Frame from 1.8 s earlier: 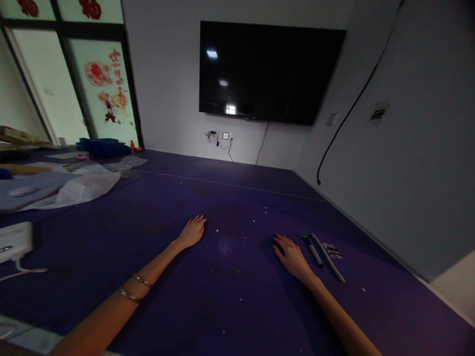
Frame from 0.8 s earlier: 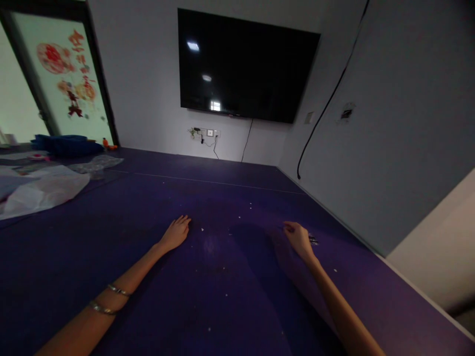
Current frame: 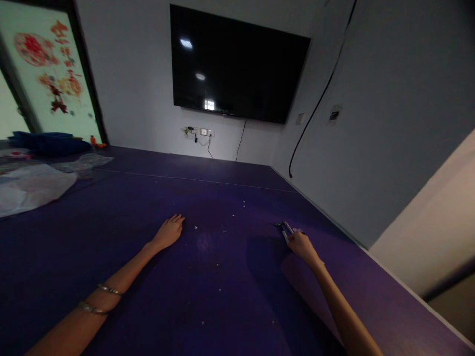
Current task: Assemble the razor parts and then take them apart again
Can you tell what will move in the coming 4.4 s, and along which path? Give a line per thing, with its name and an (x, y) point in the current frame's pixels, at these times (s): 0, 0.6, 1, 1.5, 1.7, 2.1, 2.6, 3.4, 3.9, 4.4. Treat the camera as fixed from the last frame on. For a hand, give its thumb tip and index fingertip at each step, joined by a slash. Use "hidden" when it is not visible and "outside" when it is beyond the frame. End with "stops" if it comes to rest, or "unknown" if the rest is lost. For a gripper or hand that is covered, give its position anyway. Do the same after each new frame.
silver and black razor: (284, 233) (273, 226) (246, 225) (237, 224) (223, 222) (216, 226) (218, 219) stops
long curved white handle: (289, 228) (289, 228) (289, 228) (289, 228) (289, 228) (289, 228) (289, 228) (280, 230) (230, 224) (227, 223)
left hand: (181, 225)/(185, 218) (223, 225)/(228, 224) (252, 224)/(248, 235) (239, 222)/(235, 231) (226, 218)/(221, 224) (218, 220)/(218, 220) (222, 223)/(215, 224) (221, 226)/(214, 230) stops
right hand: (291, 244)/(287, 244) (276, 235)/(273, 235) (255, 238)/(249, 236) (243, 239)/(240, 239) (264, 238)/(260, 239) (296, 241)/(292, 245) (300, 241)/(304, 246) (281, 237)/(285, 246) (230, 228)/(232, 231) (225, 226)/(227, 227)

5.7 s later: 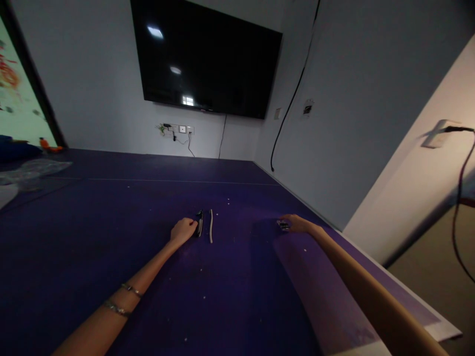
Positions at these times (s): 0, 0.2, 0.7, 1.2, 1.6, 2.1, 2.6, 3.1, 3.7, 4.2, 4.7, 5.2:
bunch of small razor cartridges: (283, 225) (282, 225) (262, 220) (224, 220) stops
left hand: (196, 222)/(195, 231) (196, 222)/(195, 231) (196, 223)/(195, 231) (196, 223)/(196, 231) (196, 223)/(196, 231) (196, 224)/(196, 231) (196, 224)/(196, 230) (196, 224)/(196, 230) (191, 220)/(189, 221) (183, 223)/(181, 216) stops
right hand: (287, 229)/(278, 222) (288, 231)/(278, 222) (266, 225)/(258, 214) (229, 225)/(220, 213) (225, 226)/(217, 214) (227, 227)/(220, 214) (226, 226)/(219, 213) (226, 226)/(219, 214) (236, 221)/(236, 214) (241, 225)/(239, 219) stops

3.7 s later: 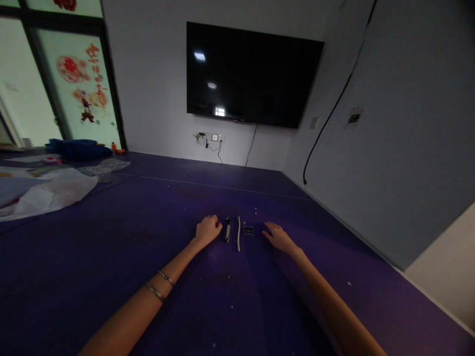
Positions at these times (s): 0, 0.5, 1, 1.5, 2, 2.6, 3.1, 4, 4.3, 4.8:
silver and black razor: (228, 229) (228, 229) (228, 229) (228, 229) (227, 230) (227, 236) (220, 229) (212, 231) stops
left hand: (220, 224)/(218, 224) (212, 224)/(210, 218) (212, 224)/(210, 217) (212, 225)/(210, 218) (229, 224)/(224, 225) (231, 224)/(227, 224) (225, 218)/(225, 225) (215, 219)/(216, 228) stops

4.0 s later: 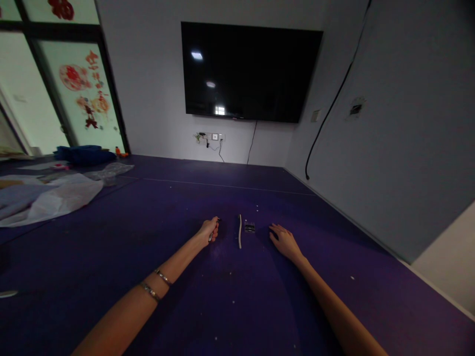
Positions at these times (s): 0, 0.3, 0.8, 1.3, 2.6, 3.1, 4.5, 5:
silver and black razor: (214, 229) (213, 229) (214, 228) (221, 222) (224, 223) (224, 223) (216, 218) (217, 220)
left hand: (217, 217)/(218, 226) (217, 218)/(217, 226) (217, 215)/(218, 226) (223, 217)/(223, 230) (226, 219)/(225, 233) (226, 220)/(224, 233) (216, 211)/(219, 224) (217, 211)/(220, 224)
right hand: (271, 234)/(269, 227) (271, 233)/(269, 227) (271, 234)/(269, 227) (250, 219)/(246, 216) (230, 215)/(228, 215) (230, 216)/(229, 216) (230, 219)/(226, 223) (225, 229)/(226, 229)

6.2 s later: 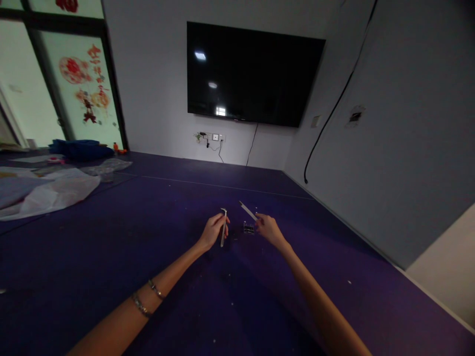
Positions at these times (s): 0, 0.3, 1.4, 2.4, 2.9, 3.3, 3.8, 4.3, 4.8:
silver and black razor: (223, 226) (231, 218) (235, 222) (237, 223) stops
long curved white handle: (249, 212) (259, 204) (253, 212) (252, 214) (256, 213) (257, 214) (254, 216) (250, 218) (255, 217)
left hand: (227, 216)/(229, 222) (237, 214)/(236, 216) (242, 225)/(235, 226) (244, 226)/(238, 226) stops
right hand: (258, 221)/(254, 215) (270, 213)/(264, 209) (268, 217)/(263, 214) (267, 218)/(262, 216) stops

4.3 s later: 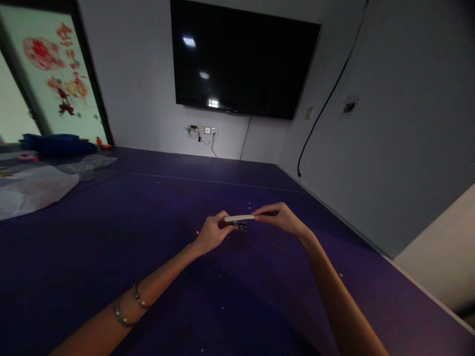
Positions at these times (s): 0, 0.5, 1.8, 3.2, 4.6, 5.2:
long curved white handle: (240, 218) (246, 216) (242, 218) (255, 217) (251, 217) (248, 216)

